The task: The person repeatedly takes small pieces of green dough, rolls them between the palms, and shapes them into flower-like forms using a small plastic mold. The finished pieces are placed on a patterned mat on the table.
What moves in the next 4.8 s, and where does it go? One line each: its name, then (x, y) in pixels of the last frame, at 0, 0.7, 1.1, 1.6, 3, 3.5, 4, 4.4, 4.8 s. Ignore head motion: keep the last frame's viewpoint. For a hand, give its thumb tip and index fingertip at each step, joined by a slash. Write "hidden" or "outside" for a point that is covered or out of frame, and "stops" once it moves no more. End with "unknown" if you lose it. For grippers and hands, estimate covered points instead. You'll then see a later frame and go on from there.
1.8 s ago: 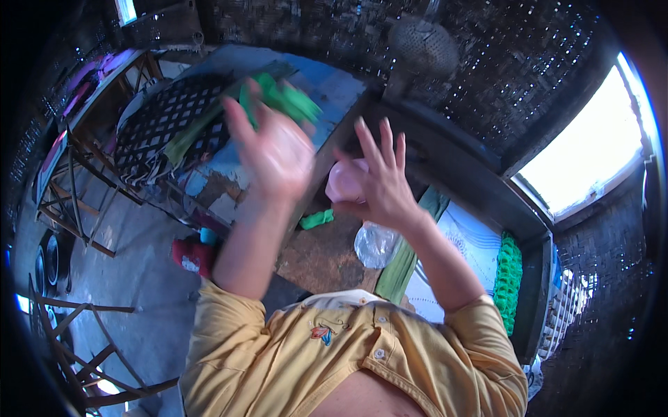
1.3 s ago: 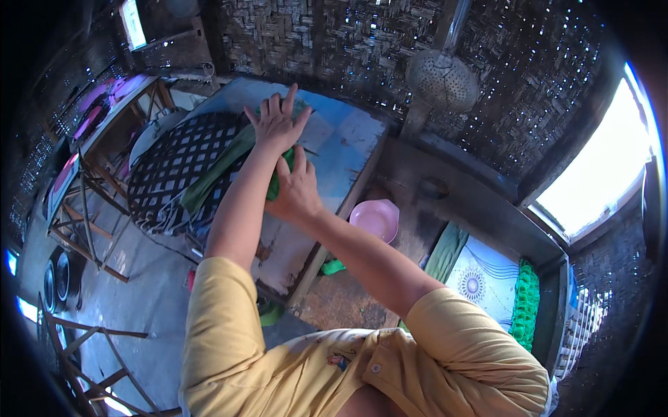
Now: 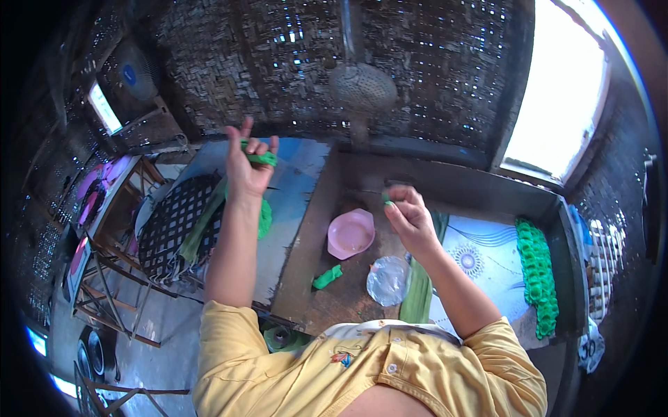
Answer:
green dough piece: (261, 157) (418, 240) (417, 283) hidden (426, 262) (430, 274) hidden hidden hidden
left hand: (229, 130)/(249, 121) (389, 250)/(403, 198) (385, 250)/(403, 207) (401, 250)/(419, 205) (398, 237)/(422, 206) (412, 237)/(434, 210) (423, 259)/(449, 218) (398, 355)/(409, 306) (402, 328)/(421, 261)
right hand: (382, 210)/(381, 207) (390, 260)/(417, 172) (407, 265)/(437, 171) (401, 298)/(418, 196) (407, 284)/(427, 199) (442, 269)/(441, 203) (416, 318)/(418, 262) (402, 366)/(401, 320) (407, 340)/(417, 275)

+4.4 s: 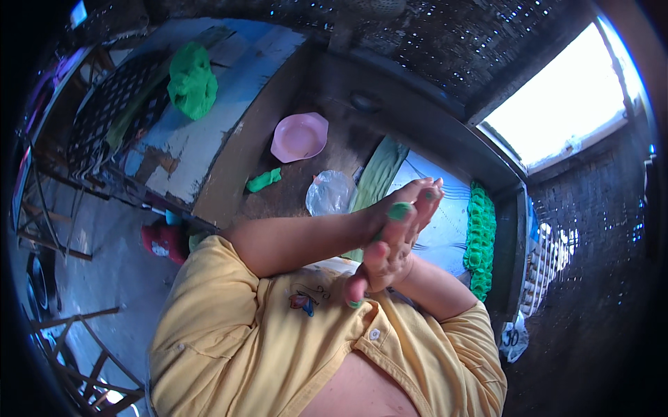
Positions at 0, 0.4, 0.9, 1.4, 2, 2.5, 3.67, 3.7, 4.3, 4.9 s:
green dough piece: hidden hidden (318, 210) (344, 203) (375, 209) (374, 206) (359, 182) (360, 179) (346, 226) (369, 185)
clear round plastic sheet: (330, 195) (330, 195) (330, 195) (330, 195) (359, 195) (371, 191) (355, 181) (356, 178) (338, 223) (367, 172)
left hand: (346, 293)/(380, 231) (356, 259)/(399, 178) (322, 169)/(345, 177) (324, 163)/(313, 162) (354, 181)/(350, 175) (337, 250)/(350, 241) (311, 261)/(321, 260) (312, 257)/(324, 257) (319, 258)/(326, 260) (316, 255)/(327, 255)
right hand: (348, 308)/(366, 249) (359, 276)/(391, 194) (379, 148)/(381, 142) (343, 202)/(341, 199) (369, 213)/(377, 202) (369, 208)/(373, 198) (367, 182)/(380, 168) (369, 178)/(382, 166) (351, 214)/(365, 199) (375, 159)/(389, 150)

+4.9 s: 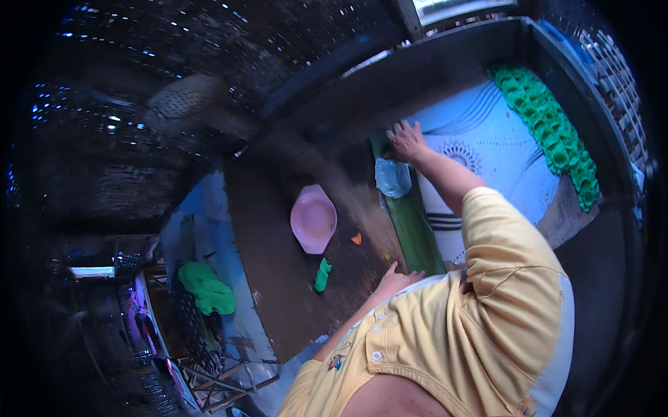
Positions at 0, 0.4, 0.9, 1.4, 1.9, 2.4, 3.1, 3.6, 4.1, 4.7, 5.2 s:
green dough piece: (399, 200) (384, 166) (445, 197) (406, 254) (358, 213) (341, 219) (338, 219) (377, 226) (385, 220) (407, 264) (407, 252)
clear round plastic sheet: (392, 177) (386, 186) (396, 241) (401, 282) (385, 311) (352, 407) stops
left hand: (413, 284)/(424, 273) (412, 253)/(405, 237) (386, 244)/(357, 218) (414, 249)/(381, 201) (344, 224)/(340, 212) (325, 232)/(322, 220) (331, 231)/(329, 219) (369, 237)/(363, 222) (376, 238)/(367, 226) (384, 225)/(414, 238) (377, 228)/(401, 236)
right hand: (388, 157)/(390, 135) (379, 168)/(391, 155) (459, 191)/(455, 187) (414, 242)/(397, 213) (415, 251)/(415, 248) (372, 305)/(367, 300) (380, 297)/(361, 256) (378, 278)/(369, 223) (392, 252)/(384, 214) (411, 254)/(386, 223) (397, 234)/(398, 199)

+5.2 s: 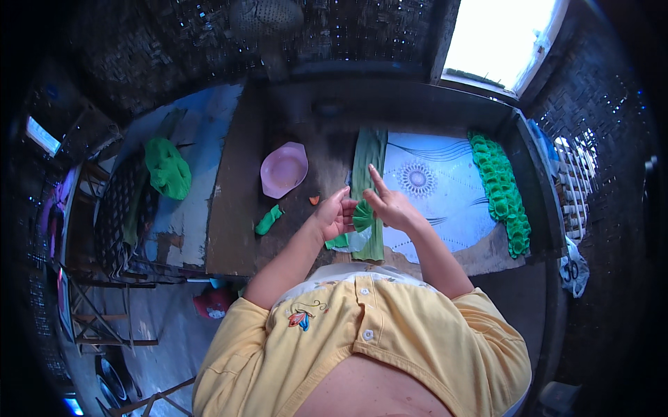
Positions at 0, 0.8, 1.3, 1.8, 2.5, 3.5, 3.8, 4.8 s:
green dough piece: (362, 216) (359, 199) (356, 182) (362, 183) (367, 197) (370, 197) (368, 202) (375, 194)
left hand: (345, 187)/(361, 203) (336, 178)/(355, 188) (323, 173)/(347, 175) (319, 170)/(346, 174) (330, 172)/(359, 183) (333, 172)/(363, 184) (333, 173)/(362, 187) (357, 197)/(354, 175)
right hand: (366, 189)/(372, 171) (378, 187)/(372, 187) (375, 189)/(361, 193) (380, 185)/(380, 175) (379, 192)/(386, 183) (391, 184)/(389, 169) (382, 196)/(373, 188) (390, 183)/(382, 183)

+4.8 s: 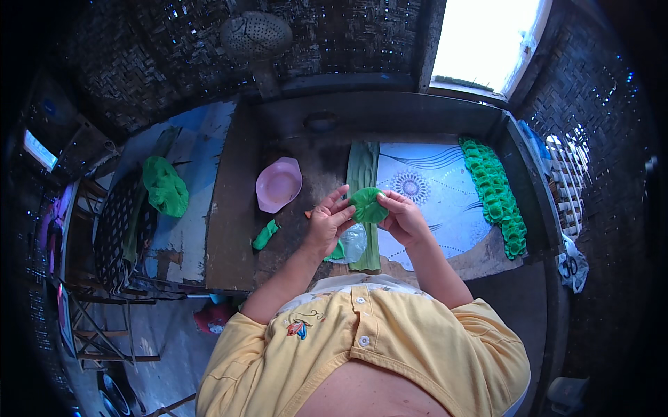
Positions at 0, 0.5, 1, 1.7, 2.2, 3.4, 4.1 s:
green dough piece: (367, 205) (406, 199) (412, 208) stops
green dough piece: (336, 250) (336, 250) (336, 250) (328, 246) (327, 244) (370, 217) (351, 233)
clear round plastic sheet: (352, 243) (352, 243) (352, 243) (335, 226) (343, 223) (355, 204) (342, 231)
left hand: (351, 209)/(347, 188) (335, 204)/(331, 190) (329, 203)/(328, 192) (323, 230)/(313, 227) (331, 220)/(327, 218) (342, 255)/(348, 241) (345, 276)/(353, 274)
right hand: (382, 194)/(374, 194) (403, 189)/(402, 192) (426, 197)/(423, 205) (337, 247)/(343, 235) (332, 242)/(342, 233) (366, 219)/(366, 211) (357, 246)/(363, 229)

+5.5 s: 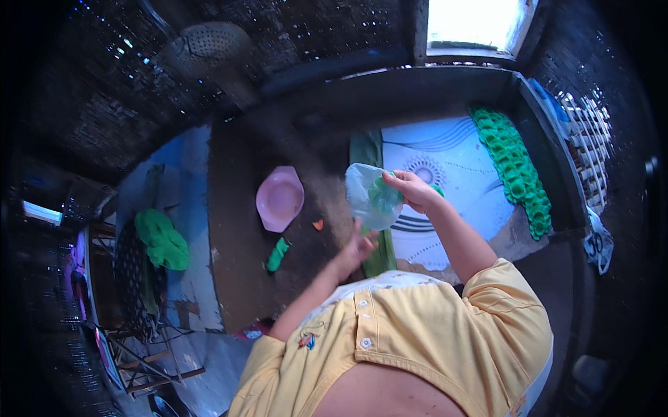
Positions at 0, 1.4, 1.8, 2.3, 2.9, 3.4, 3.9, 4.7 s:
green dough piece: (384, 194) (385, 241) (364, 211) (362, 207) (389, 194) (370, 252) (372, 255) (365, 227)
clear round plastic sheet: (373, 196) (342, 300) stops
left hand: (372, 245)/(368, 223) (385, 239)/(383, 218) (355, 222)/(347, 200) (356, 223)/(346, 203) (344, 229)/(334, 212) (351, 212)/(372, 235) (354, 218)/(368, 240) (326, 217)/(350, 219)
right hand: (383, 172)/(381, 183) (394, 212)/(381, 222) (413, 209)/(392, 187) (361, 260)/(360, 211) (412, 216)/(389, 185) (373, 231)/(364, 213) (362, 242)/(371, 211) (384, 216)/(380, 217)

